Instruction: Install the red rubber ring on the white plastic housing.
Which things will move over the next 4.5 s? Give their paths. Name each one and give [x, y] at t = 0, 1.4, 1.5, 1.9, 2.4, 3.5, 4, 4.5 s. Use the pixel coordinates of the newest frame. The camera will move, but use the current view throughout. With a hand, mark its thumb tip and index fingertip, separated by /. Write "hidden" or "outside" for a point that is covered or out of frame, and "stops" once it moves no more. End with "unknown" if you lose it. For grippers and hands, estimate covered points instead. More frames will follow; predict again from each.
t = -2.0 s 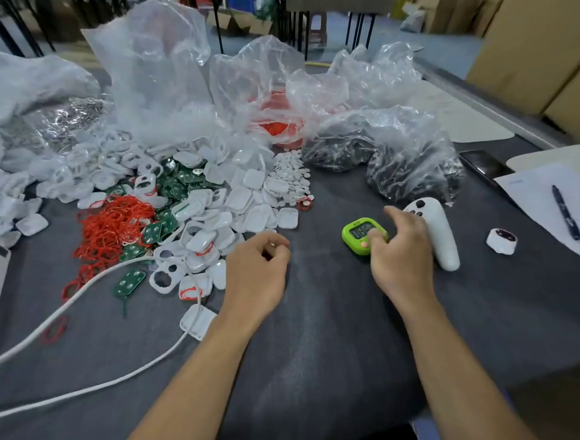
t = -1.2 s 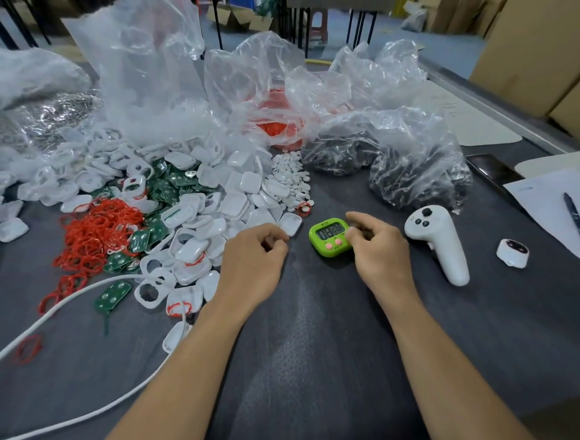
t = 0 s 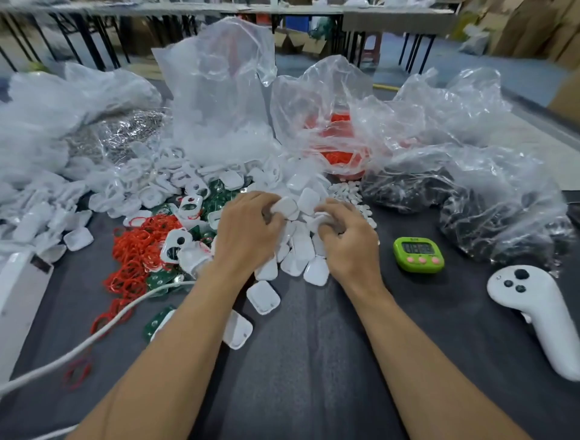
white plastic housing: hidden [187, 206] [187, 206] [192, 211] [204, 218] [237, 226] [174, 224] [102, 223]
left hand: [277, 215]/[277, 201] [234, 233]/[235, 211] [234, 234]/[239, 220] [220, 235]/[237, 238] [195, 238]/[210, 230] [237, 210]/[254, 197] unknown
right hand: [324, 225]/[315, 209] [250, 184]/[237, 171] [235, 184]/[221, 170] [209, 206]/[201, 197] [224, 215]/[199, 207] [250, 230]/[250, 213] [156, 244]/[155, 228] [142, 249]/[141, 227]

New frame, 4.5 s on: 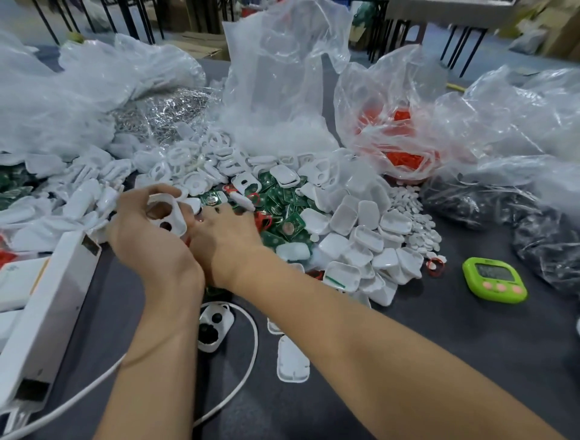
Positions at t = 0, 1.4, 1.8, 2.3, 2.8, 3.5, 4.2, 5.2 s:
white plastic housing: [166, 215] [330, 195] [379, 285] [355, 272] [354, 268] [362, 267] [383, 260] [373, 279]
bunch of red rubber rings: hidden [442, 249] [421, 271] [435, 314] stops
red rubber ring: hidden hidden hidden [403, 242] [378, 259] [378, 251] hidden [372, 267]
left hand: [157, 190]/[179, 196] [335, 191]/[343, 210] [385, 286]/[386, 284] [340, 241]/[364, 258] [331, 218]/[368, 253] [357, 257]/[350, 256] [363, 260]/[379, 237] [366, 275]/[374, 254]
right hand: [190, 240]/[188, 215] [380, 250]/[383, 241] [376, 266]/[374, 251] [394, 254]/[397, 249] [386, 254]/[383, 254] [376, 265]/[380, 262] [376, 257]/[375, 245] [381, 266]/[381, 269]

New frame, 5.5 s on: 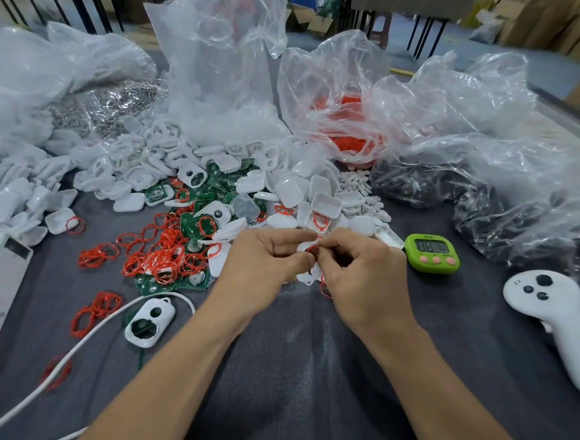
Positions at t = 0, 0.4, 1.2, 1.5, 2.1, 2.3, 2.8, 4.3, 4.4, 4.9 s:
right hand: [320, 246]/[316, 250] [326, 242]/[317, 239] [325, 242]/[318, 236] [326, 242]/[321, 236] [326, 245]/[318, 238] [326, 245]/[318, 238] [326, 245]/[318, 237] [319, 252]/[306, 242] stops

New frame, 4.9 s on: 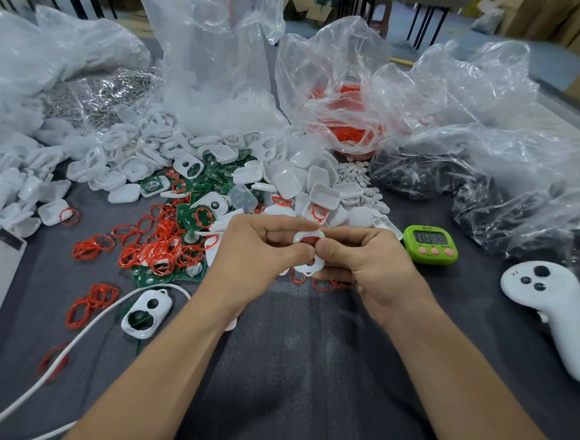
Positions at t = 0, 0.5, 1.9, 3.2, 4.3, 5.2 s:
white plastic housing: [309, 252] [302, 251] [306, 240] [309, 237] [224, 200] [213, 198]
red rubber ring: [310, 240] [303, 239] [306, 231] [310, 227] [222, 188] [213, 192]
left hand: [310, 254]/[318, 229] [306, 243]/[314, 230] [302, 239]/[308, 221] [305, 235]/[316, 227] [228, 194]/[226, 188] [212, 187]/[211, 183]
right hand: [317, 243]/[306, 234] [305, 249]/[302, 234] [311, 241]/[311, 226] [322, 232]/[314, 232] [323, 242]/[313, 233] [252, 193]/[240, 194]

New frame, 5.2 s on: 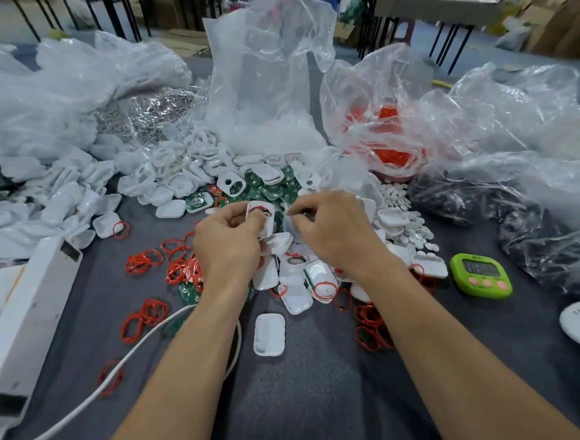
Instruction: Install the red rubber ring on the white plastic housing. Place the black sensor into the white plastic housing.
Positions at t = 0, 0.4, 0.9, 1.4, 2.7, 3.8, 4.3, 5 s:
white plastic housing: [260, 219] [273, 216] [303, 221] [321, 232] [318, 231] stops
red rubber ring: [260, 212] [273, 209] [306, 215] [329, 230] [323, 226] stops
clear plastic bag of black sensors: [506, 210] [506, 210] [539, 211] [570, 216] [534, 200] [527, 207] [561, 218] [561, 218]
handful of black sensors: hidden hidden hidden hidden hidden [463, 175] [498, 176] [443, 253]
left hand: [260, 208]/[259, 203] [271, 204]/[272, 201] [302, 207]/[305, 200] [322, 220]/[327, 208] [320, 220]/[326, 209] [320, 220]/[327, 209] [321, 221]/[329, 210] [321, 223]/[327, 215]
right hand: [298, 215]/[286, 215] [347, 235]/[343, 206] [482, 185]/[477, 163] [468, 197]/[435, 195] [442, 203]/[437, 200] [425, 193]/[415, 180] [439, 189]/[434, 181] [396, 259]/[385, 252]

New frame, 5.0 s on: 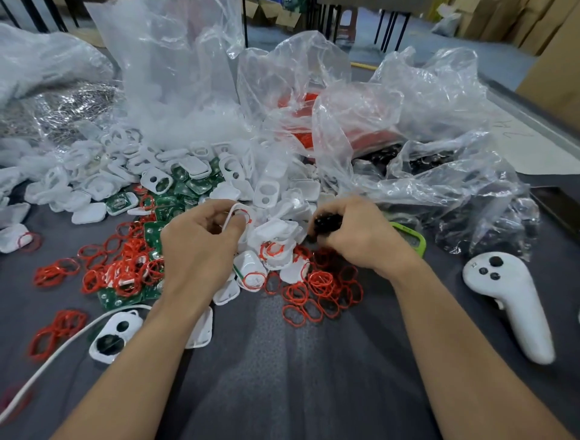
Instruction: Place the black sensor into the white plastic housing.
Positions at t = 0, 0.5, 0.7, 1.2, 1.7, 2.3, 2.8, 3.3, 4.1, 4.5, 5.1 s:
white plastic housing: [238, 223] [257, 230] [268, 238] [265, 232] [265, 229] [268, 234] [267, 230] [277, 236] [278, 234] [278, 234] [274, 238]
red rubber ring: [242, 216] [263, 224] [272, 230] [265, 224] [266, 219] hidden hidden hidden [279, 225] hidden hidden
handful of black sensors: [326, 225] [317, 247] [314, 258] [314, 258] [314, 258] hidden hidden hidden hidden hidden hidden
black sensor: hidden hidden hidden [309, 214] [286, 225] [283, 234] [278, 229] [282, 229] [280, 230] stops
left hand: [242, 211]/[244, 202] [263, 220]/[260, 198] [272, 228]/[277, 218] [262, 228]/[270, 218] [265, 230]/[271, 211] [275, 232]/[281, 214] [270, 238]/[282, 214] [275, 241]/[286, 219] [275, 237]/[289, 218] [283, 243]/[292, 219] [277, 237]/[283, 223]
right hand: [322, 238]/[310, 232] [325, 237]/[301, 224] [326, 229]/[314, 212] [311, 220]/[297, 198] [286, 229]/[288, 220] [285, 228]/[283, 223] [278, 236]/[275, 221] [284, 228]/[284, 215] [290, 224]/[290, 219] [287, 222]/[283, 215] [290, 215]/[289, 212]

